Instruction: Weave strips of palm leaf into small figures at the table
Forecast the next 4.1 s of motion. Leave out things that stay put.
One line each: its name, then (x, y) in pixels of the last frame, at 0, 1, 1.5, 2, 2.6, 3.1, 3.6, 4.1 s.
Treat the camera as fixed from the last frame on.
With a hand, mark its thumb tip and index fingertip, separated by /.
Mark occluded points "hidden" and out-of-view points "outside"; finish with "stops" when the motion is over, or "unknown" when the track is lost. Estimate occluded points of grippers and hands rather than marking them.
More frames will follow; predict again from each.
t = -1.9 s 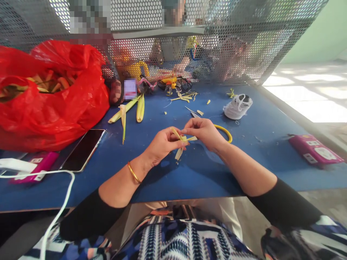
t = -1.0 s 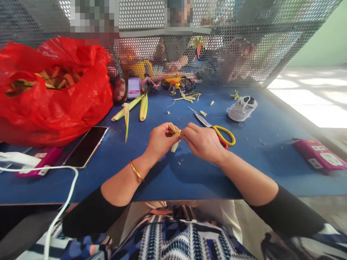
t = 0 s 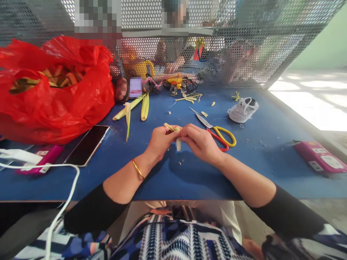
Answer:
woven palm leaf figure: (176, 132) (183, 146) (177, 152) (177, 154) (177, 155) (176, 159) stops
left hand: (187, 131)/(184, 132) (185, 154)/(183, 146) (170, 145)/(170, 147) (176, 142)/(170, 148) (182, 140)/(172, 147) (181, 136)/(175, 144) (183, 157)/(181, 151) (182, 151)/(179, 148)
right hand: (183, 137)/(183, 143) (183, 137)/(186, 139) (181, 144)/(181, 147) (181, 148)/(180, 151) (181, 150)/(179, 153) (181, 149)/(182, 152) (178, 148)/(182, 151) (179, 145)/(182, 145)

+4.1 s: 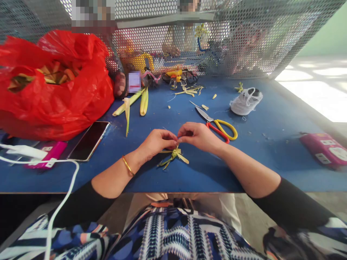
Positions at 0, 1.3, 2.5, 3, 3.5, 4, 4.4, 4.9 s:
woven palm leaf figure: (175, 153) (177, 153) (177, 151) (176, 149) (176, 148) (179, 146) (175, 146) (172, 146)
left hand: (180, 145)/(178, 142) (182, 141)/(174, 140) (180, 143)/(172, 140) (173, 140)/(175, 141) (175, 138)/(174, 140) (173, 138)/(174, 140) (174, 137)/(173, 140) (176, 136)/(173, 140)

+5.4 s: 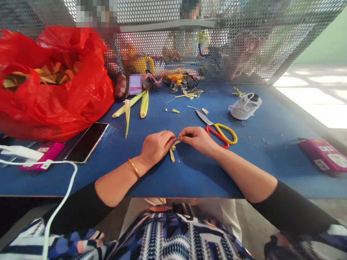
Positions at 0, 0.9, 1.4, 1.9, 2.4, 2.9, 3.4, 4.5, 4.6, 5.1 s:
woven palm leaf figure: (173, 147) (170, 146) (173, 147) (172, 150) (171, 150) (173, 154) (173, 154) (175, 144) (178, 135) (179, 135)
left hand: (174, 138)/(173, 141) (166, 137)/(166, 141) (174, 140)/(168, 143) (174, 142)/(171, 145) (173, 142)/(169, 145) (180, 139)/(172, 146) (176, 149)/(176, 145) (175, 119)/(175, 120) (173, 114)/(170, 116) (176, 124)/(178, 133)
right hand: (179, 139)/(179, 141) (179, 147)/(179, 147) (182, 145)/(181, 145) (181, 147)/(182, 148) (180, 146)/(181, 147) (179, 143)/(179, 144) (178, 144)/(177, 145) (178, 134)/(180, 136) (182, 127)/(186, 129) (185, 125)/(187, 127)

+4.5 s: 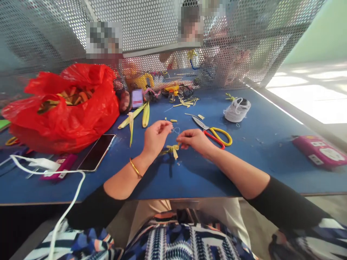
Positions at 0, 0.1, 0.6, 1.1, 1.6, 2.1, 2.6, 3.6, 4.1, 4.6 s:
woven palm leaf figure: (173, 149) (175, 141) (176, 140) (177, 138) (176, 139) (176, 138) (170, 132) (161, 130) (162, 131) (162, 133)
scissors with red and yellow handles: (211, 132) (211, 132) (211, 132) (211, 132) (211, 132) (211, 132) (210, 131) (187, 137) (186, 139) (185, 139)
left hand: (172, 127)/(172, 127) (169, 123)/(168, 124) (173, 130)/(176, 138) (179, 136)/(178, 135) (181, 138)/(181, 136) (179, 136)/(180, 136) (171, 130)/(172, 131) (161, 126)/(161, 126) (163, 127)/(163, 128) (164, 126)/(163, 128)
right hand: (175, 139)/(177, 141) (178, 133)/(182, 135) (180, 131)/(183, 132) (178, 136)/(177, 129) (176, 138)/(177, 137) (176, 137)/(179, 139) (216, 139)/(214, 133) (182, 148)/(183, 138) (178, 145)/(178, 145) (178, 146)/(180, 145)

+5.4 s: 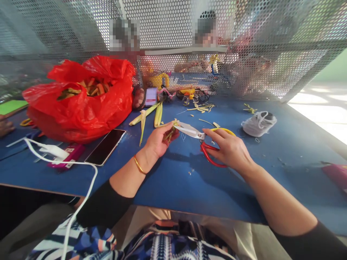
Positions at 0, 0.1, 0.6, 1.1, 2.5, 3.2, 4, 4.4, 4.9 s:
woven palm leaf figure: (173, 129) (173, 129) (173, 132) (174, 132) (173, 124) (176, 127) (176, 125) (166, 118) (175, 122)
scissors with red and yellow handles: (207, 139) (207, 139) (207, 140) (207, 140) (207, 148) (206, 149) (213, 138) (212, 145) (206, 145)
left hand: (172, 124)/(174, 123) (173, 125)/(174, 123) (173, 127)/(176, 127) (173, 127)/(175, 126) (178, 123)/(171, 122) (181, 127)/(175, 124) (176, 125)/(172, 123) (166, 118)/(163, 116) (176, 123)/(172, 118)
right hand: (205, 145)/(201, 131) (205, 144)/(201, 131) (205, 145)/(201, 132) (206, 145)/(201, 133) (206, 144)/(195, 151) (199, 147)/(199, 159) (209, 136)/(201, 137) (204, 155)/(201, 146) (199, 153)/(195, 146)

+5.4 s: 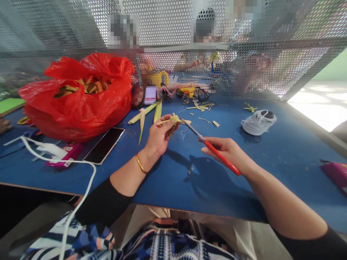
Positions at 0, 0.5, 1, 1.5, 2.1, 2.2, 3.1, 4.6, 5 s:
woven palm leaf figure: (174, 120) (172, 120) (184, 136) (185, 139) (185, 139) (185, 139) (188, 128) (183, 128) hidden
scissors with red and yellow handles: (208, 144) (207, 144) (213, 146) stops
left hand: (175, 120)/(170, 117) (169, 120)/(169, 120) (185, 134)/(184, 133) (186, 137)/(184, 137) (186, 137)/(185, 137) (185, 137)/(184, 137) (188, 135)/(185, 129) (187, 127)/(183, 131) (185, 129)/(181, 130)
right hand: (199, 151)/(199, 152) (197, 150)/(198, 149) (208, 156)/(200, 148) (208, 156)/(200, 152) (207, 158)/(205, 158) (207, 156)/(204, 155) (191, 134)/(191, 127) (179, 137)/(187, 143) unknown

